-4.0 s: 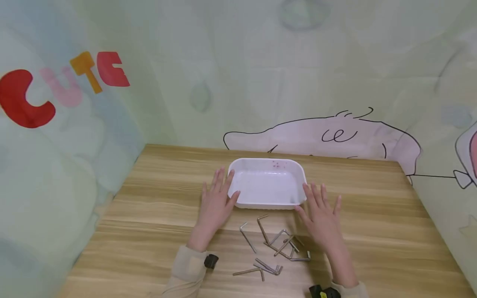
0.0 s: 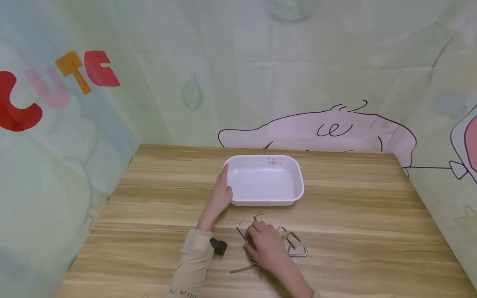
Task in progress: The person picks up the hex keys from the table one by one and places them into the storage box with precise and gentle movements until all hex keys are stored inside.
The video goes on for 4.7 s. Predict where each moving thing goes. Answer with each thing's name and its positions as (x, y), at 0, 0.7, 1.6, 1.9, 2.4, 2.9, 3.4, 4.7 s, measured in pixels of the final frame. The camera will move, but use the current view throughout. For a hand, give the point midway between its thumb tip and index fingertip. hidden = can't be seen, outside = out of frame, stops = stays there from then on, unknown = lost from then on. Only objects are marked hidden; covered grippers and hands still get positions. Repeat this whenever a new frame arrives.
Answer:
silver hex key: (244, 236) (242, 236) (244, 237) (245, 237) (247, 231) (248, 224) (250, 221) (261, 198)
right hand: (237, 240) (240, 240) (242, 241) (243, 240) (245, 234) (246, 227) (247, 222) (260, 202)

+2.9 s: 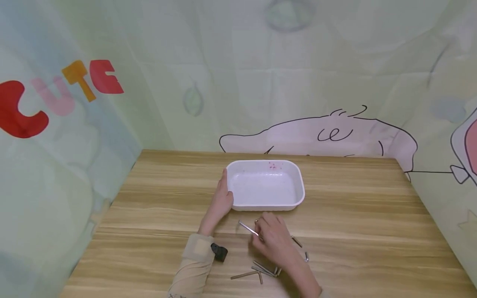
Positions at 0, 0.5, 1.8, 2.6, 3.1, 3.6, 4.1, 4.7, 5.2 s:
silver hex key: (249, 228) (250, 225) (262, 202) (266, 195) (264, 191) stops
right hand: (247, 231) (248, 226) (260, 206) (264, 199) (262, 194) (260, 190) stops

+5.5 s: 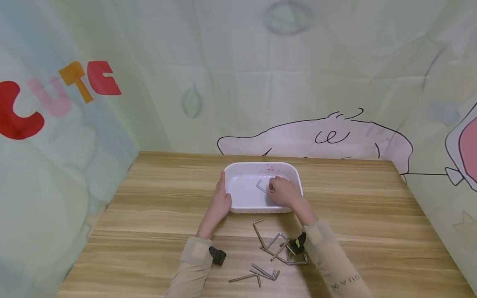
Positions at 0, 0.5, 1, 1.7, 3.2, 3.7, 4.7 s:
right hand: (261, 190) (260, 190) (259, 194) (256, 215) (249, 234) stops

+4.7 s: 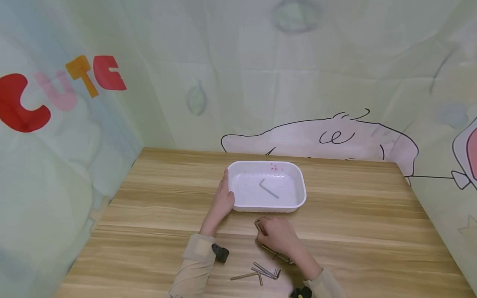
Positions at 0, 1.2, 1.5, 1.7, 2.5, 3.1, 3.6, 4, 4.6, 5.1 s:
bronze hex key: (260, 230) (259, 224) (258, 221) (260, 219) (260, 212) (260, 206) (259, 199) (258, 194) stops
right hand: (255, 232) (254, 228) (253, 226) (253, 223) (255, 218) (255, 211) (253, 203) (250, 197) (246, 192) (247, 194)

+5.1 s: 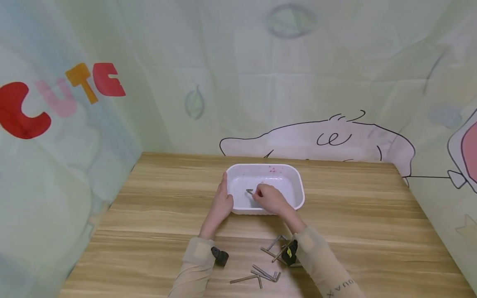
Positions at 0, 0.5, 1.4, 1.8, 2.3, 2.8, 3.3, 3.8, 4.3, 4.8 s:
right hand: (246, 196) (250, 200) (250, 200) (250, 198) (250, 198) (254, 199) (257, 198) (254, 208) (258, 223) (263, 233)

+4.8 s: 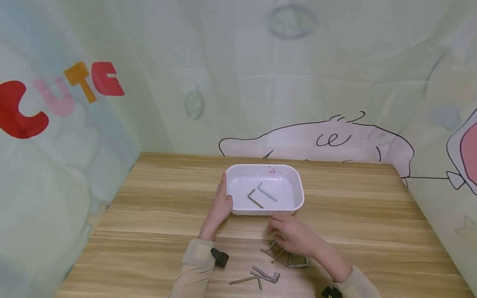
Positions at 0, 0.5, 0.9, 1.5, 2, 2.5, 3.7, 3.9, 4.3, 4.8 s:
silver hex key: (274, 243) (274, 243) (274, 243) (274, 243) (274, 242) (272, 237) (278, 233) (278, 234) (280, 231) (279, 224)
right hand: (263, 234) (263, 239) (263, 241) (263, 243) (263, 241) (262, 235) (267, 232) (267, 232) (268, 229) (267, 223)

